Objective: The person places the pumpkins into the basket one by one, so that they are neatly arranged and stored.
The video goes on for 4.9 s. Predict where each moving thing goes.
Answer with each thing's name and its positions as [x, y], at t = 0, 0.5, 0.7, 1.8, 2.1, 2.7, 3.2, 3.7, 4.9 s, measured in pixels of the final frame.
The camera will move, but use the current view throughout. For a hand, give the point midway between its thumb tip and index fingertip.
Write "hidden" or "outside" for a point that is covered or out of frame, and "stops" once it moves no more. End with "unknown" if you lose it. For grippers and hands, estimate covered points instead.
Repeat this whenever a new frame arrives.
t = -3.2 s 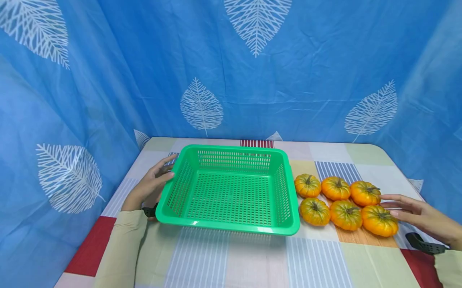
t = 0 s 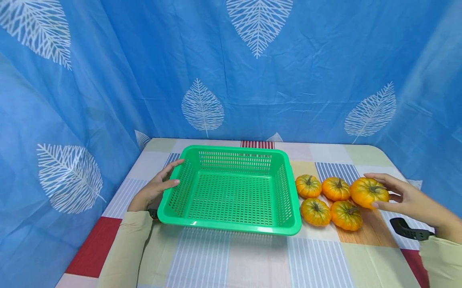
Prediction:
small orange pumpkin: [370, 193] [358, 186] [353, 183] [332, 178] [326, 176] [314, 175] [304, 174] [296, 172] [266, 169]
right hand: [369, 189] [360, 182] [355, 179] [335, 174] [328, 173] [317, 172] [307, 171] [298, 168] [267, 166]

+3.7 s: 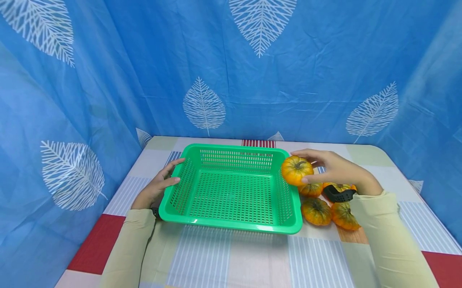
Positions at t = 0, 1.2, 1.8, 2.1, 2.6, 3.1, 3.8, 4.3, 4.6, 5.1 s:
small orange pumpkin: [297, 171] [267, 168] [252, 169] [244, 169] [232, 167] [223, 166] [216, 167] [214, 171] [211, 171] [210, 175]
right hand: [299, 167] [268, 165] [253, 166] [245, 166] [233, 164] [222, 163] [216, 163] [213, 166] [210, 167] [209, 171]

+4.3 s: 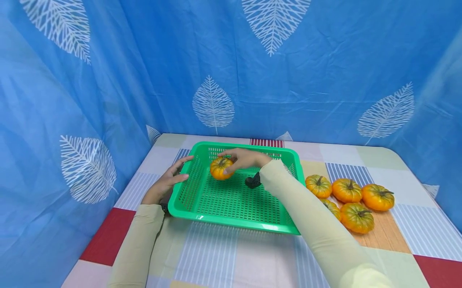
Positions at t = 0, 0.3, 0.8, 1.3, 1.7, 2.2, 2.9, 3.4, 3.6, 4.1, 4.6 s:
right hand: [222, 164] [219, 165] [217, 169] [219, 169] [217, 167] [220, 166] [222, 155] [220, 147] [222, 145] [231, 146] [245, 150]

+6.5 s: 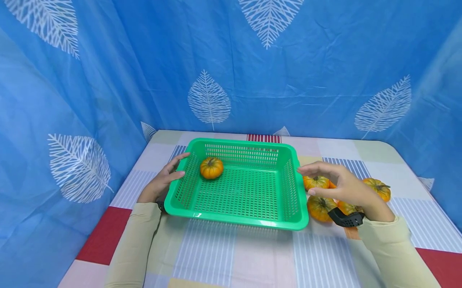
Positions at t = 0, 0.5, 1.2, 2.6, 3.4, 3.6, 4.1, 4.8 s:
small orange pumpkin: [350, 209] [350, 209] [350, 209] [355, 212] [356, 210] [357, 209] [359, 203] [350, 193]
right hand: [306, 182] [326, 186] [349, 193] [356, 209] [357, 209] [357, 208] [360, 201] [351, 191]

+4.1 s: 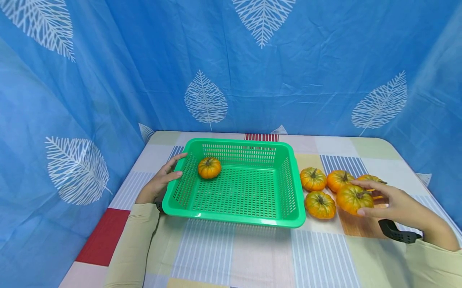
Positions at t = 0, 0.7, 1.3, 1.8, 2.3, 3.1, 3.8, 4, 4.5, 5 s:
small orange pumpkin: [355, 199] [346, 190] [329, 183] [315, 178] [303, 172] [285, 158] [265, 153] [260, 154] [250, 156] [244, 157]
right hand: [357, 198] [348, 188] [332, 183] [319, 177] [306, 172] [286, 154] [267, 150] [262, 151] [251, 153] [245, 155]

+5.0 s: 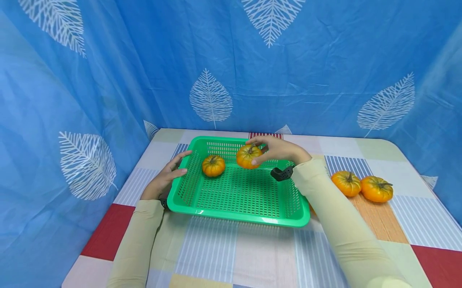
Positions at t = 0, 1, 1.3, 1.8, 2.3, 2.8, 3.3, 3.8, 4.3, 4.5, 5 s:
small orange pumpkin: [249, 157] [240, 166] [239, 169] stops
right hand: [250, 154] [240, 162] [239, 165] [237, 166] [236, 165] [241, 164] [244, 159] [252, 155] [264, 156] [270, 156] [284, 158]

